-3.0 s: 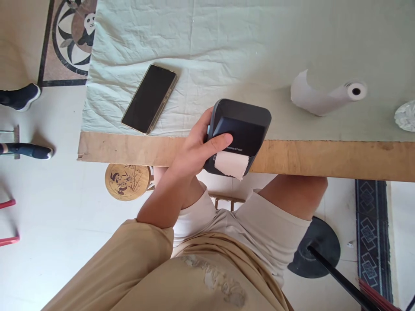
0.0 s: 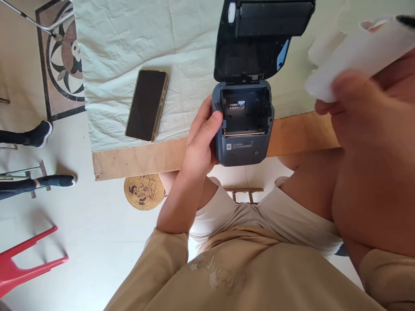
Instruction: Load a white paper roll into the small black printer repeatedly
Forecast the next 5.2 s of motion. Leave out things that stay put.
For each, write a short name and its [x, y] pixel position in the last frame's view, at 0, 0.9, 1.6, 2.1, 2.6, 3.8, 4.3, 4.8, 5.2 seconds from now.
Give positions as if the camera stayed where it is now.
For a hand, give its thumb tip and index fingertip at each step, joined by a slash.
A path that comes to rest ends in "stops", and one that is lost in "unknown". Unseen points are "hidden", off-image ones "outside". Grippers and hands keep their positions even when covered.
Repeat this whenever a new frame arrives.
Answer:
small black printer: [244, 117] [245, 116] [244, 117] [244, 117] [244, 117] [246, 107] [247, 110] [244, 117] [242, 122]
thin white paper roll with wide black core: [362, 57] [311, 81] stops
thick white paper roll with narrow core: [327, 48] [345, 49] [403, 40] [406, 41] hidden [247, 132] [249, 135] [248, 150] [242, 155]
left hand: [215, 101]/[232, 101] [214, 105]/[233, 96] [215, 107]/[230, 98] [212, 108]/[230, 100] [210, 107]/[231, 98] [217, 129]/[234, 101] [238, 152]/[221, 81] [238, 155]/[213, 77] [218, 135]/[222, 91]
right hand: [348, 83]/[332, 52] [319, 83]/[343, 28] [371, 51]/[402, 12] [378, 54]/outside [322, 124]/[366, 23] [247, 140]/[251, 147] [291, 97]/[285, 43] [257, 132]/[249, 99] [249, 134]/[241, 96]

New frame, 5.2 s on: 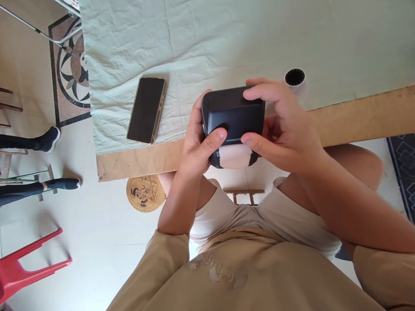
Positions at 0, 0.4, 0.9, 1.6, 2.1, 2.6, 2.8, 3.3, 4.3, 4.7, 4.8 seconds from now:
small black printer: [233, 124] [235, 123] [232, 122] [235, 114] [232, 118] [235, 122] [235, 122] [233, 123] [233, 128] [235, 114] [235, 115]
thin white paper roll with wide black core: [295, 82] [295, 82] [295, 82] [295, 82] [295, 82] [295, 82] [295, 82] [289, 85] [255, 111] [236, 133] [236, 137]
thick white paper roll with narrow core: [235, 155] [236, 155] [237, 152] [234, 135] [237, 129] [314, 80] [353, 54] [347, 61] stops
left hand: [210, 136]/[214, 95] [211, 136]/[213, 91] [194, 114]/[209, 88] [190, 114]/[218, 98] [205, 121]/[220, 95] [201, 118]/[223, 98] [199, 118]/[222, 96] [199, 118]/[220, 97] [199, 119]/[220, 109] [217, 129]/[221, 103] [219, 138]/[219, 103]
right hand: [240, 135]/[231, 99] [240, 135]/[226, 102] [240, 133]/[230, 97] [254, 118]/[267, 88] [239, 129]/[231, 112] unknown

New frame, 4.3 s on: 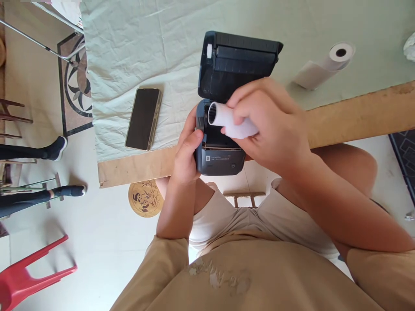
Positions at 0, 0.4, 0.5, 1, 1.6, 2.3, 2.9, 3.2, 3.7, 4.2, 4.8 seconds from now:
small black printer: [222, 134] [223, 121] [223, 122] [225, 134] [224, 135] [226, 133] [225, 129] [224, 128] [225, 128] [220, 125] [217, 124]
thin white paper roll with wide black core: [232, 120] [218, 141] [221, 144] [226, 164] [224, 163] [234, 170] [232, 164] [230, 164] [232, 162] [225, 159] [226, 155]
left hand: [188, 128]/[209, 117] [206, 136]/[211, 111] [208, 144]/[209, 111] [209, 162]/[208, 111] [200, 138]/[211, 116] [212, 119]/[224, 118] [204, 118]/[218, 110] [191, 118]/[204, 116] [210, 137]/[225, 115] [191, 126]/[196, 111] [208, 125]/[218, 108]
right hand: [235, 118]/[236, 123] [217, 165]/[223, 161] [229, 163]/[230, 157] [276, 87]/[263, 73] [226, 146]/[219, 106] [230, 143]/[223, 101] [233, 142]/[226, 100] [237, 145]/[228, 101] [234, 141]/[227, 101] [224, 132]/[220, 98] [216, 117]/[221, 90]

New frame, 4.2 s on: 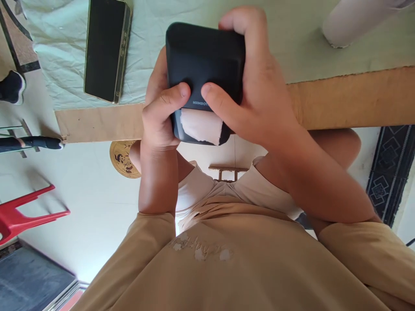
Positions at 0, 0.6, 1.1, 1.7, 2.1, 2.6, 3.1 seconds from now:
small black printer: [204, 80] [202, 79] [211, 83] [205, 85] [209, 92] [207, 87] [197, 82]
thin white paper roll with wide black core: [201, 126] [204, 121] [208, 119] [207, 120] [207, 129] [203, 123] [203, 95]
left hand: [163, 73]/[173, 50] [183, 72]/[205, 51] [170, 41]/[203, 41] [169, 46]/[187, 57] unknown
right hand: [206, 89]/[209, 34] [202, 68]/[216, 25] [197, 74]/[217, 49] [195, 74]/[208, 51] [202, 79]/[219, 43] [208, 115]/[205, 31] unknown

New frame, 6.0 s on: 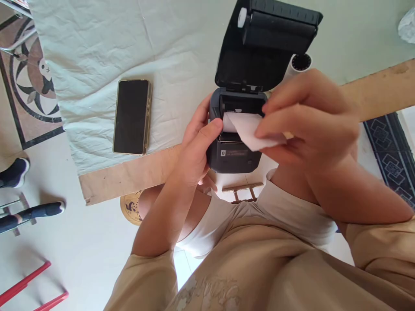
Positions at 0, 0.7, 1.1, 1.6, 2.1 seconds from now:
thick white paper roll with narrow core: [245, 126] [242, 159] [245, 160] [242, 156] [240, 126]
left hand: [221, 110]/[227, 101] [228, 146]/[222, 97] unknown
right hand: [253, 129]/[257, 138] [331, 90]/[312, 24] [238, 140]/[231, 93] [243, 138]/[241, 96] [273, 104]/[266, 110]

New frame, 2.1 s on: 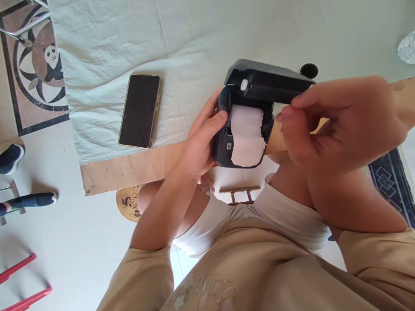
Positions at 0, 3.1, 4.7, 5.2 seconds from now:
small black printer: [245, 117] [251, 123] [256, 131] [249, 127]
thin white paper roll with wide black core: [307, 73] [333, 106] [255, 169] [248, 158]
thick white paper roll with narrow core: [247, 127] [331, 69] stops
left hand: [217, 111]/[231, 94] [238, 106]/[244, 100] unknown
right hand: [282, 107]/[275, 112] [336, 79]/[301, 114] [270, 137]/[254, 96] [250, 143]/[242, 97]

